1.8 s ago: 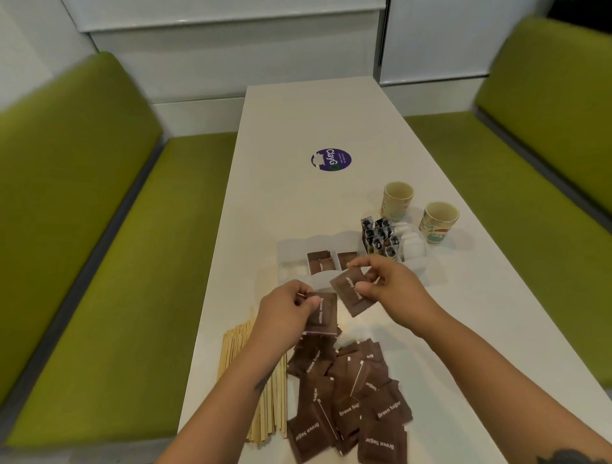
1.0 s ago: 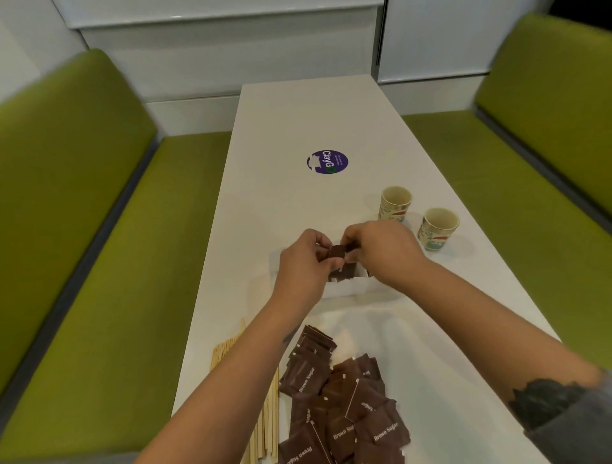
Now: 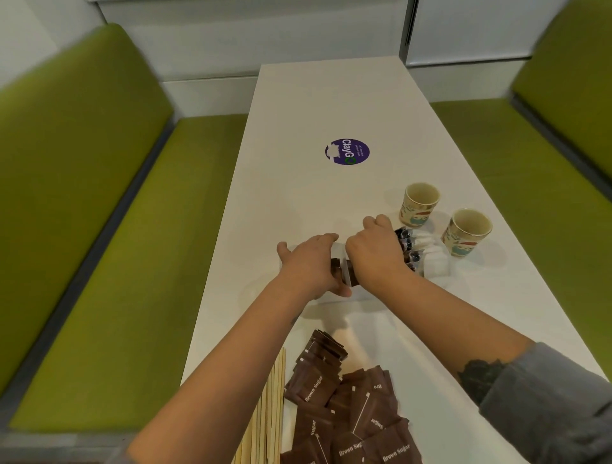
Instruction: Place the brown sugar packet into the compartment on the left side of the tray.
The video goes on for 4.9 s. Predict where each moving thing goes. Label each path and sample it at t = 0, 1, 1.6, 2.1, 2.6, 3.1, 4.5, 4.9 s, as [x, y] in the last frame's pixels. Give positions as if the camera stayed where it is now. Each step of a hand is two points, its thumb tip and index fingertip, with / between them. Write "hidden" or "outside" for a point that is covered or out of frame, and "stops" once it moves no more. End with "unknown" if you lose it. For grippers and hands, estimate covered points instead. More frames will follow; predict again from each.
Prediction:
brown sugar packet: hidden [326, 427] [321, 421] [323, 414] [338, 352] [338, 283] [328, 278] hidden
brown sugar packet: [373, 414] [377, 412] [377, 399] [378, 361] [352, 350] [340, 281] [328, 277] [329, 275]
left hand: [352, 289]/[334, 231] [335, 443]/[336, 390] [321, 407]/[325, 395] [317, 384]/[329, 382] [325, 324]/[334, 317] [333, 273]/[338, 261] [321, 281]/[321, 255] [323, 374]/[322, 355]
right hand: [357, 255]/[359, 258] [371, 417]/[379, 388] [373, 409]/[371, 384] [374, 359]/[377, 353] [357, 344]/[355, 326] [339, 273]/[342, 268] [340, 277]/[344, 268] [365, 378]/[361, 357]

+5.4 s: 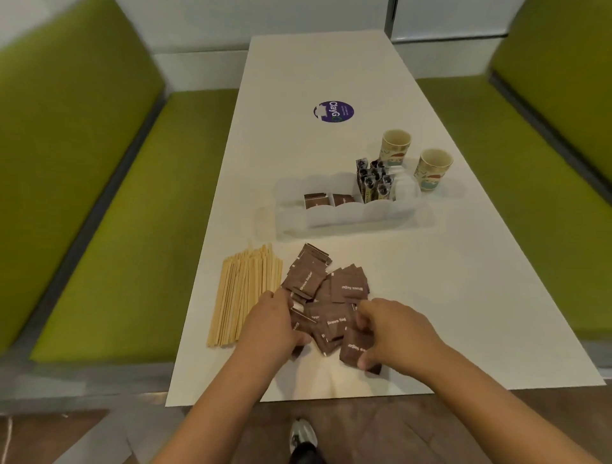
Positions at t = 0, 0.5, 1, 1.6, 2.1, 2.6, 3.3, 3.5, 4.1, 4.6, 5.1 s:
brown sugar packet: [298, 335] [297, 329] [315, 268] [322, 211] [342, 186] [345, 195] [337, 196] hidden hidden hidden hidden
brown sugar packet: [360, 350] [363, 346] [323, 277] [326, 217] [345, 190] [347, 199] [338, 198] [341, 195] stops
brown sugar packet: [305, 278] [305, 278] [305, 278] [305, 278] [305, 278] [305, 278] [305, 278] [305, 278] [311, 276] [306, 270] [316, 222]
brown sugar packet: [349, 286] [349, 286] [349, 286] [349, 286] [349, 286] [349, 286] [349, 286] [349, 286] [345, 284] [348, 280] [329, 221]
left hand: [309, 335]/[292, 301] [300, 322]/[293, 313] [298, 260]/[316, 268] [320, 202]/[327, 194] [343, 176]/[340, 173] [342, 183]/[338, 183] [317, 189]/[310, 168] [312, 217]/[308, 199] [305, 291]/[316, 253] [303, 265]/[306, 258] [306, 206]/[323, 205]
right hand: [357, 364]/[360, 327] [362, 353]/[364, 335] [330, 278]/[338, 282] [332, 198]/[330, 190] [348, 165]/[344, 165] [348, 176]/[348, 176] [345, 182]/[344, 177] [340, 182]/[337, 173] [344, 294]/[339, 264] [349, 279]/[344, 265] [332, 214]/[332, 201]

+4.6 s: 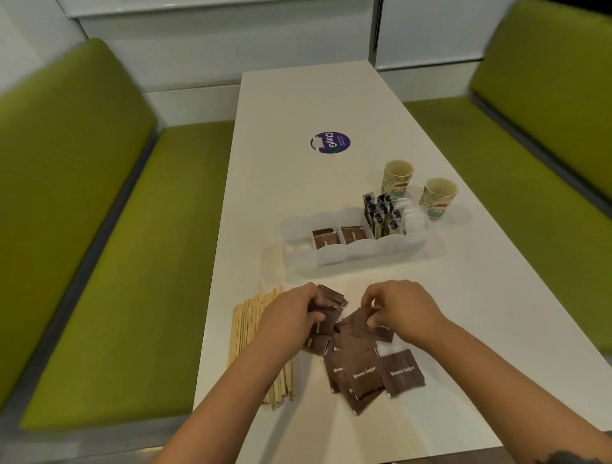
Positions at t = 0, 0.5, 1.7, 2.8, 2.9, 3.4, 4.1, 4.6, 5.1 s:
brown sugar packet: [323, 317] [331, 266] [328, 236] hidden hidden hidden hidden hidden hidden
brown sugar packet: [368, 323] [344, 264] [330, 238] stops
small stack of brown sugar packets: hidden [317, 324] [317, 324] [316, 321] [317, 323] [314, 325] [345, 245] [357, 227] [347, 235]
left hand: [320, 310]/[322, 303] [319, 249]/[337, 247] [321, 223]/[328, 222] [317, 346]/[306, 299] [317, 352]/[304, 302] [318, 346]/[306, 311] [348, 256]/[336, 246] [353, 222]/[346, 219] [348, 232]/[336, 212]
right hand: [369, 323]/[362, 307] [347, 255]/[346, 242] [334, 222]/[334, 212] [320, 322]/[325, 300] [317, 327]/[324, 297] [319, 316]/[323, 309] [341, 237]/[335, 227] [357, 202]/[350, 204] [351, 217]/[351, 220]

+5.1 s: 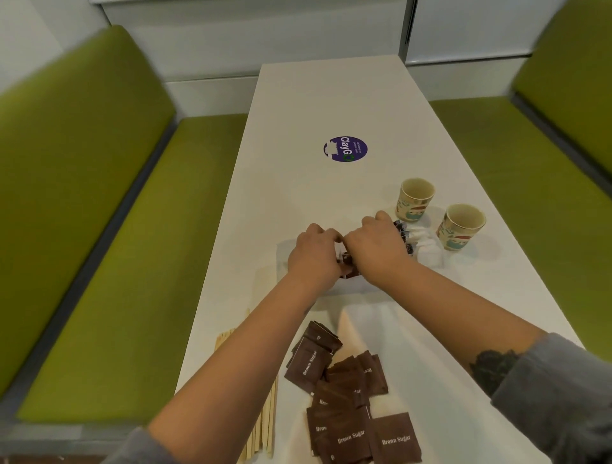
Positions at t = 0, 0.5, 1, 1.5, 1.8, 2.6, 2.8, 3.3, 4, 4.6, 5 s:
small stack of brown sugar packets: [309, 364] [309, 364] [310, 358] [311, 358] [310, 353] [306, 343] [314, 302] [328, 263] stops
left hand: [350, 263]/[339, 237] [325, 272]/[323, 251] [313, 378]/[305, 319] [310, 375]/[304, 324] [307, 361]/[303, 333] [308, 356]/[300, 330] [315, 319]/[306, 295] [319, 260]/[314, 235] [313, 280]/[308, 255] [327, 339]/[303, 316] [318, 364]/[304, 329]
right hand: [355, 246]/[354, 249] [359, 244]/[351, 240] [328, 312]/[325, 311] [322, 322]/[323, 328] [322, 324]/[319, 328] [303, 332]/[303, 320] [311, 293]/[307, 280] [329, 244]/[324, 242] [328, 250]/[322, 247] [322, 307]/[323, 302] [328, 332]/[334, 328]

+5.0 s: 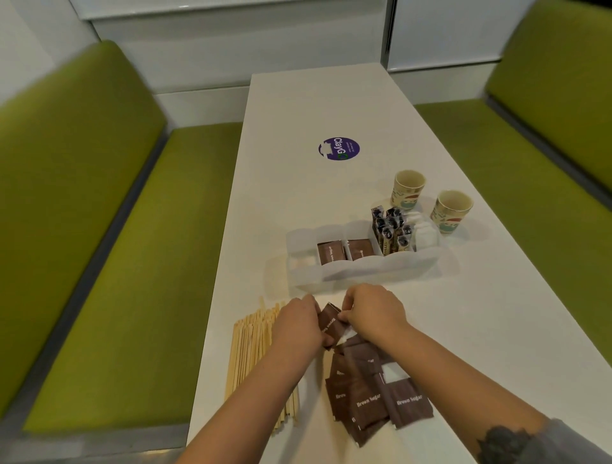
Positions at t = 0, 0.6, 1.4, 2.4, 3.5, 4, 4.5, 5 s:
small stack of brown sugar packets: [332, 322] [330, 323] [363, 241] [355, 248] [363, 248] stops
small stack of brown sugar packets: hidden hidden [357, 358] [357, 358] [359, 362] [357, 360] [355, 346] [357, 319]
left hand: [332, 341]/[316, 311] [333, 342]/[321, 313] [353, 278]/[345, 259] [355, 285]/[352, 266] [351, 363]/[352, 336] [350, 351]/[347, 338] [341, 324]/[351, 325] [345, 314]/[350, 311]
right hand: [339, 311]/[345, 307] [332, 319]/[331, 313] [368, 222]/[360, 216] [361, 229]/[358, 231] [370, 356]/[374, 341] [364, 347]/[372, 351] [368, 322]/[372, 331] [362, 318]/[358, 311]

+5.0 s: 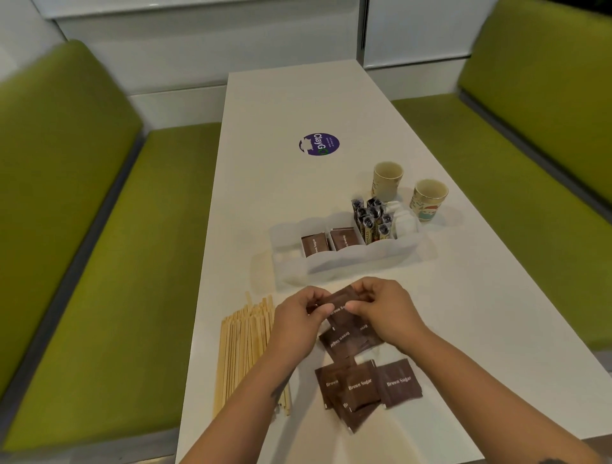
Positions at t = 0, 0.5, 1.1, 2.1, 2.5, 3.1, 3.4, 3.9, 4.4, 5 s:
small stack of brown sugar packets: [342, 307] [327, 248] [319, 240] stops
small stack of brown sugar packets: [344, 342] [344, 342] [344, 342] [344, 342] [344, 342] [349, 334] [345, 328] [340, 310] [348, 231] [346, 235]
left hand: [331, 303]/[335, 300] [319, 256]/[319, 252] [301, 254]/[293, 237] [317, 271]/[315, 256] [347, 336]/[337, 301] [343, 348]/[340, 315] [336, 332]/[335, 317] [339, 314]/[338, 306] [343, 260]/[331, 240] [342, 263]/[334, 243]
right hand: [347, 305]/[343, 299] [333, 243]/[325, 236] [318, 224]/[304, 218] [307, 227]/[302, 219] [347, 258]/[343, 257] [364, 330]/[368, 322] [363, 325]/[361, 322] [353, 297]/[350, 301] [355, 215]/[344, 211] [350, 217]/[342, 214]

